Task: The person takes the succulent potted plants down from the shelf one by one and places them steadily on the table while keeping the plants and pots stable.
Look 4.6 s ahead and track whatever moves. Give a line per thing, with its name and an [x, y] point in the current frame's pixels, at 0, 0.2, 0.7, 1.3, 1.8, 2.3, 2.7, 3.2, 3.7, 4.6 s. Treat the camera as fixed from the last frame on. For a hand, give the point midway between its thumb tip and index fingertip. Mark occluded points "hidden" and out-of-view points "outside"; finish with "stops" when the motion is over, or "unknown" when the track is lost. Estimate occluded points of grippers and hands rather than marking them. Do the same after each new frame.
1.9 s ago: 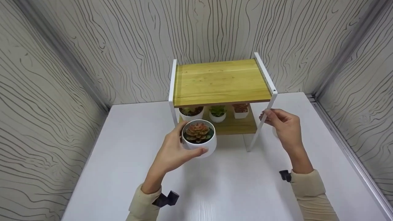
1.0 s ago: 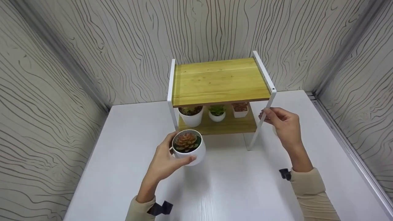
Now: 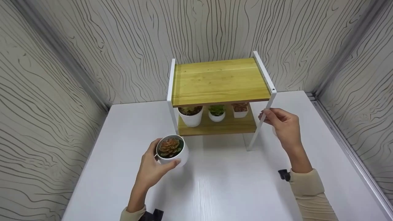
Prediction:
reddish-brown succulent in round white pot: [171, 151] [168, 151] [160, 150] [156, 145] [156, 139] [156, 134] [157, 135] stops
left hand: [177, 154] [174, 154] [165, 153] [161, 149] [160, 143] [160, 138] [162, 138] [163, 139] stops

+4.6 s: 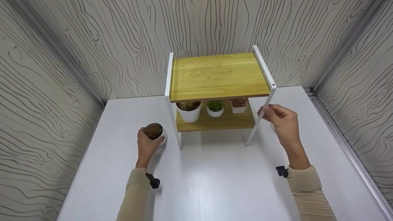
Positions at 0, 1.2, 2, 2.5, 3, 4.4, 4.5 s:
left hand: [160, 137] [156, 136] [161, 131] [164, 132] [170, 135] [190, 134] [193, 133]

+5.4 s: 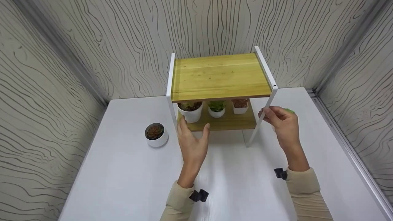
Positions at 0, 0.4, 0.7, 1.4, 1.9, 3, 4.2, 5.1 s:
yellow-green succulent in tall white pot: [190, 111] [190, 111] [190, 111] [190, 111] [190, 109] [191, 108] [194, 109] [199, 114]
left hand: [201, 124] [200, 121] [199, 120] [195, 115] [193, 111] [195, 106] [199, 107] [203, 117]

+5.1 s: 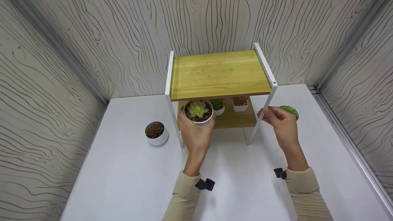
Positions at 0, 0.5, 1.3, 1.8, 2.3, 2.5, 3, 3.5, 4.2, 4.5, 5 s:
yellow-green succulent in tall white pot: [198, 112] [202, 119] [202, 130] [202, 140] [192, 148] [189, 148] [179, 151] [168, 154] [155, 153] [150, 153] [146, 152]
left hand: [203, 115] [207, 123] [208, 134] [208, 145] [198, 152] [195, 152] [183, 156] [172, 158] [161, 157] [155, 157] [151, 156]

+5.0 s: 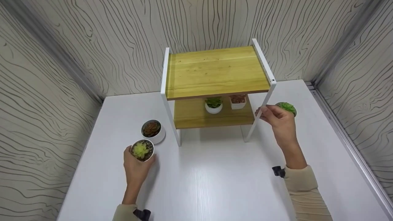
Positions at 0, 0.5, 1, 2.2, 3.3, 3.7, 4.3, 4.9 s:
left hand: [148, 156] [146, 156] [147, 155] [146, 155] [141, 153] [140, 153] [152, 147] [157, 141]

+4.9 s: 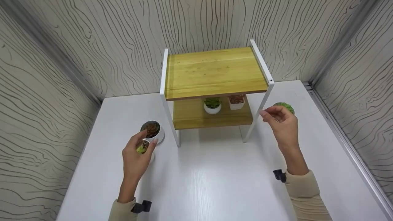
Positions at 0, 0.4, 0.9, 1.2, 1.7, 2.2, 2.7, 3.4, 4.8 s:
left hand: [156, 141] [159, 135] [162, 129] [166, 126] [168, 122] [171, 119] [174, 116] stops
right hand: [268, 117] [266, 119] [258, 121] [253, 120] [243, 121] [233, 121] [226, 121] [218, 119] [217, 108]

